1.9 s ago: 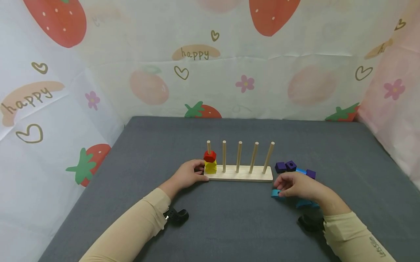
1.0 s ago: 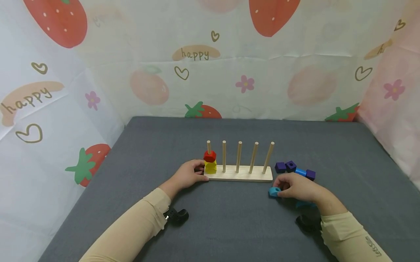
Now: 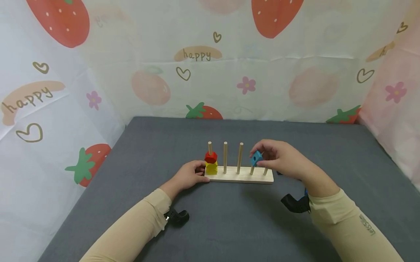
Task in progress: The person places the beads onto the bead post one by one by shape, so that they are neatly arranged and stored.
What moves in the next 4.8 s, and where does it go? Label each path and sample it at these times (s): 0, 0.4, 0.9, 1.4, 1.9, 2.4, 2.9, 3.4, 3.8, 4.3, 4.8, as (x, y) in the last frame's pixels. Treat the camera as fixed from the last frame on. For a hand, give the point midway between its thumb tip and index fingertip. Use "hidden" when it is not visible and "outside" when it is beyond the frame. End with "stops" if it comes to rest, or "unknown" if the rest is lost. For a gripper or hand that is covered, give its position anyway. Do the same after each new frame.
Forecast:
teal half-round bead: (257, 158) (244, 144) (230, 138) (226, 138) (226, 140) (226, 144) (226, 146) (226, 155) (225, 162) (225, 166) (225, 168)
right hand: (248, 159) (237, 146) (227, 140) (221, 140) (221, 142) (225, 140) (225, 145) (224, 153) (224, 160) (223, 164) (225, 164)

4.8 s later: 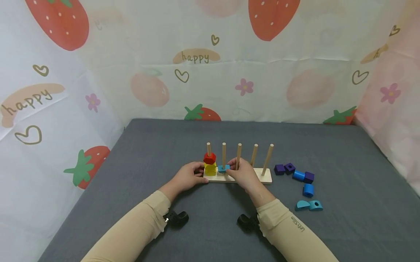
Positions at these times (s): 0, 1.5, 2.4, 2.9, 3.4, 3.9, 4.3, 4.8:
right hand: (223, 165) (229, 155) (260, 157) (288, 165) (302, 183) (307, 197) (305, 201) (302, 201)

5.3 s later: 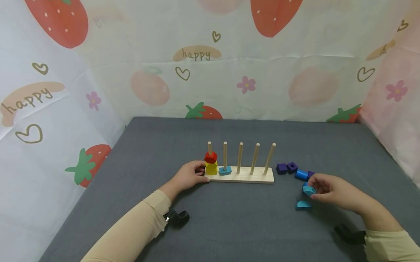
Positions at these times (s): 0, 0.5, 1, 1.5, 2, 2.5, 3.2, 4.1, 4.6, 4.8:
teal half-round bead: (309, 191) (295, 170) (272, 157) (243, 144) (228, 140) (224, 141) (225, 145) (225, 164) stops
right hand: (299, 188) (281, 167) (263, 156) (239, 145) (224, 141) (221, 141) (224, 140) (224, 161) stops

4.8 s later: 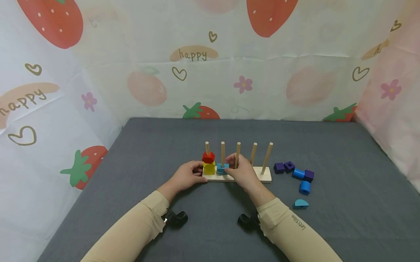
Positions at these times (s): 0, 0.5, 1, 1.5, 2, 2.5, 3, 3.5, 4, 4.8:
teal half-round bead: (301, 204) (301, 204) (301, 204) (301, 204) (301, 204) (301, 204) (301, 204) (301, 204) (299, 204) (290, 190)
right hand: (222, 162) (224, 159) (226, 149) (227, 143) (247, 147) (276, 159) (286, 185) (289, 200) (287, 196) (282, 186)

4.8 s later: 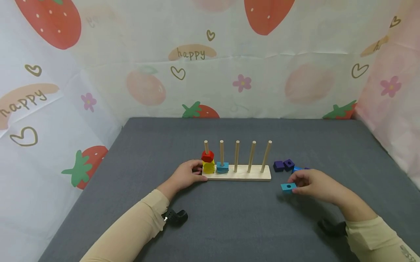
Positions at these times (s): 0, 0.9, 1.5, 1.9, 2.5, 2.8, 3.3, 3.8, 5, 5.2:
teal half-round bead: (288, 188) (233, 138) (221, 139) (221, 140) (221, 146) (222, 150) (222, 160) stops
right hand: (281, 184) (230, 139) (219, 139) (219, 139) (222, 141) (222, 146) (221, 157) (222, 159) (225, 141) (227, 136)

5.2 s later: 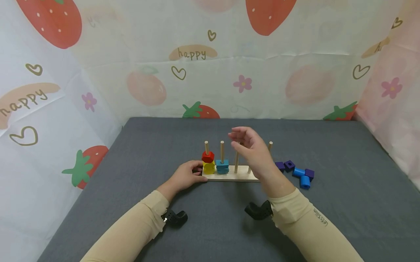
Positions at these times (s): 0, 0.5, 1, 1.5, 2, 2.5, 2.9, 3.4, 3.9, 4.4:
blue cylinder bead: (305, 182) (305, 182) (305, 182) (305, 182) (305, 182) (298, 179) (294, 180) (292, 178) (295, 180) (295, 161)
blue cylinder bead: (299, 172) (299, 172) (299, 172) (299, 172) (299, 172) (298, 172) (297, 172) (294, 169) stops
purple cube bead: (310, 174) (310, 174) (310, 174) (309, 173) (309, 173) (307, 169) (306, 168) (305, 166) (305, 166) hidden
right hand: (228, 136) (257, 133) (288, 151) (298, 168) (300, 175) (294, 176) (289, 178) (286, 176) (285, 177) (283, 158)

